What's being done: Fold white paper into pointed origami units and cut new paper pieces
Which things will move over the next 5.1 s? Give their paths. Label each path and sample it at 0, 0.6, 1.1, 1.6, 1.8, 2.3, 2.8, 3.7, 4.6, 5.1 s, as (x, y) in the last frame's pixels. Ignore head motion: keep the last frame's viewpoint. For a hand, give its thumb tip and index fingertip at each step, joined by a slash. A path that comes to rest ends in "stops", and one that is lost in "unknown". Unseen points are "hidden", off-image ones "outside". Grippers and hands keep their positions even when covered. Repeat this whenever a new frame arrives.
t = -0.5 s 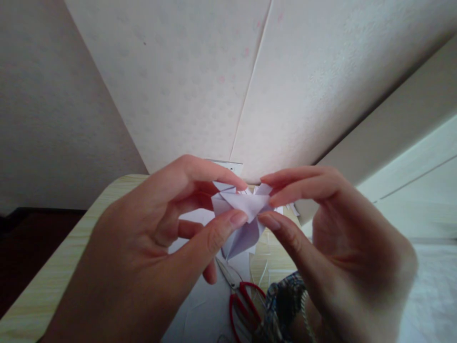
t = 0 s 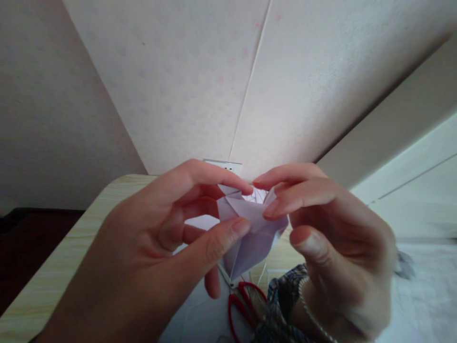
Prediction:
white folded origami piece: (248, 227) (247, 225) (250, 229) (253, 228) (253, 228) (252, 228) (253, 232) (281, 220) (253, 200) (231, 198)
left hand: (250, 215)/(258, 194) (255, 221)/(255, 193) (267, 242)/(295, 212) (250, 236)/(280, 213) (261, 235)/(282, 215) (260, 234)/(281, 214) (262, 242)/(283, 221) (193, 210)/(176, 189) (255, 224)/(252, 179) (235, 210)/(237, 171)
right hand: (277, 220)/(261, 219) (273, 224)/(276, 234) (269, 226)/(278, 240) (269, 232)/(286, 251) (269, 232)/(286, 251) (267, 226)/(284, 247) (258, 233)/(273, 233) (299, 209)/(306, 209) (260, 197)/(276, 195) (244, 210)/(256, 204)

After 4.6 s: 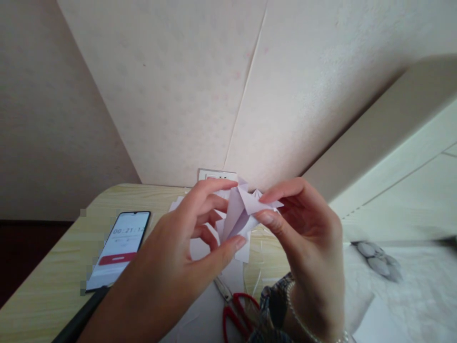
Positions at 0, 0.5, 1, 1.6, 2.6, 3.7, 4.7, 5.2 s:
white folded origami piece: (243, 210) (222, 209) (219, 211) (212, 201) (215, 205) (232, 207) (244, 222) (242, 220)
left hand: (245, 232)/(242, 190) (226, 219)/(228, 183) (226, 225)/(233, 178) (222, 206)/(222, 166) (228, 213)/(206, 155) (230, 227)/(223, 180) (243, 231)/(239, 194) (239, 241)/(236, 196)
right hand: (249, 207)/(262, 205) (234, 219)/(244, 214) (233, 224)/(238, 222) (227, 214)/(242, 207) (246, 214)/(240, 209) (233, 240)/(243, 230) (240, 262)/(252, 241) (238, 248)/(252, 235)

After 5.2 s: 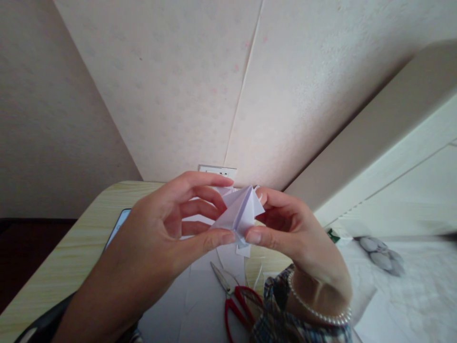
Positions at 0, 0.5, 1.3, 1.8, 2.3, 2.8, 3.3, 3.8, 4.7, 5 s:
white folded origami piece: (241, 212) (241, 211) (240, 211) (239, 207) (235, 204) (235, 203) (237, 196) (234, 199) (230, 191) (227, 186)
left hand: (238, 233)/(234, 189) (241, 224)/(234, 187) (236, 230)/(233, 185) (229, 229)/(232, 183) (232, 228)/(229, 181) (231, 221)/(230, 177) (234, 189)/(224, 148) (228, 214)/(217, 173) (221, 196)/(210, 169) (220, 199)/(206, 166)
right hand: (236, 240)/(251, 228) (232, 233)/(253, 229) (236, 241)/(243, 228) (234, 223)/(247, 229) (235, 218)/(250, 233) (238, 208)/(251, 221) (233, 215)/(248, 221) (233, 218)/(246, 220) (235, 216)/(243, 207) (242, 211)/(250, 211)

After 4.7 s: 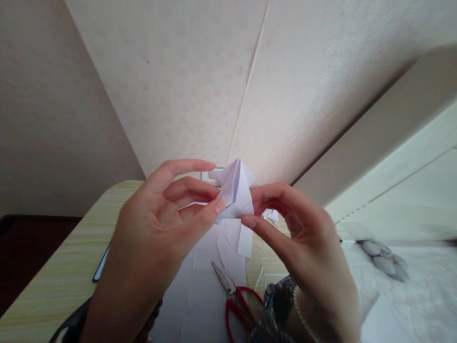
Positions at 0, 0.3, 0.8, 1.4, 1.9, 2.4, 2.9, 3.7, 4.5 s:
white folded origami piece: (235, 191) (232, 185) (234, 183) (235, 183) (234, 182) (232, 183) (234, 183) (242, 177) (245, 191)
left hand: (226, 195)/(216, 168) (225, 198)/(212, 165) (228, 199)/(210, 166) (229, 195)/(208, 162) (233, 204)/(209, 164) (235, 199)/(210, 159) (236, 198)/(203, 152) (234, 198)/(209, 158) (241, 203)/(231, 191)
right hand: (239, 214)/(247, 206) (246, 210)/(254, 210) (246, 204)/(246, 214) (247, 204)/(245, 213) (247, 203)/(246, 214) (246, 204)/(244, 214) (248, 205)/(244, 214) (255, 202)/(252, 214) (244, 208)/(251, 210)

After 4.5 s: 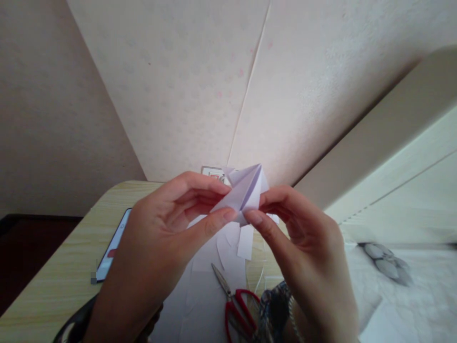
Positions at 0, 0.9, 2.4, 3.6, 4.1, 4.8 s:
white folded origami piece: (244, 193) (249, 196) (244, 196) (239, 208) (238, 201) (232, 198)
left hand: (240, 206)/(230, 194) (243, 208)/(235, 196) (239, 205)/(229, 207) (229, 202)/(225, 186) (228, 206)/(231, 187) (224, 206)/(231, 185)
right hand: (243, 211)/(251, 214) (242, 218)/(255, 223) (239, 218)/(248, 231) (249, 220)/(249, 205) (254, 215)/(247, 196) (251, 219)/(238, 193)

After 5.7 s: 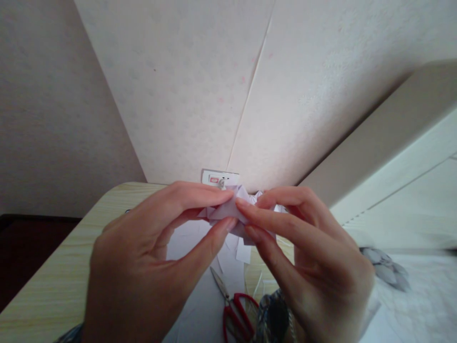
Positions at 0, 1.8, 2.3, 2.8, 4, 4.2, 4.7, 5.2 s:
white folded origami piece: (235, 209) (243, 218) (235, 222) (234, 221) (234, 209) (234, 209) (239, 207) (240, 210)
right hand: (250, 227)/(237, 206) (252, 210)/(256, 218) (245, 217)/(251, 224) (246, 213)/(247, 231) (242, 217)/(248, 222) (242, 214)/(247, 226) (249, 208)/(250, 218) (249, 212)/(254, 223)

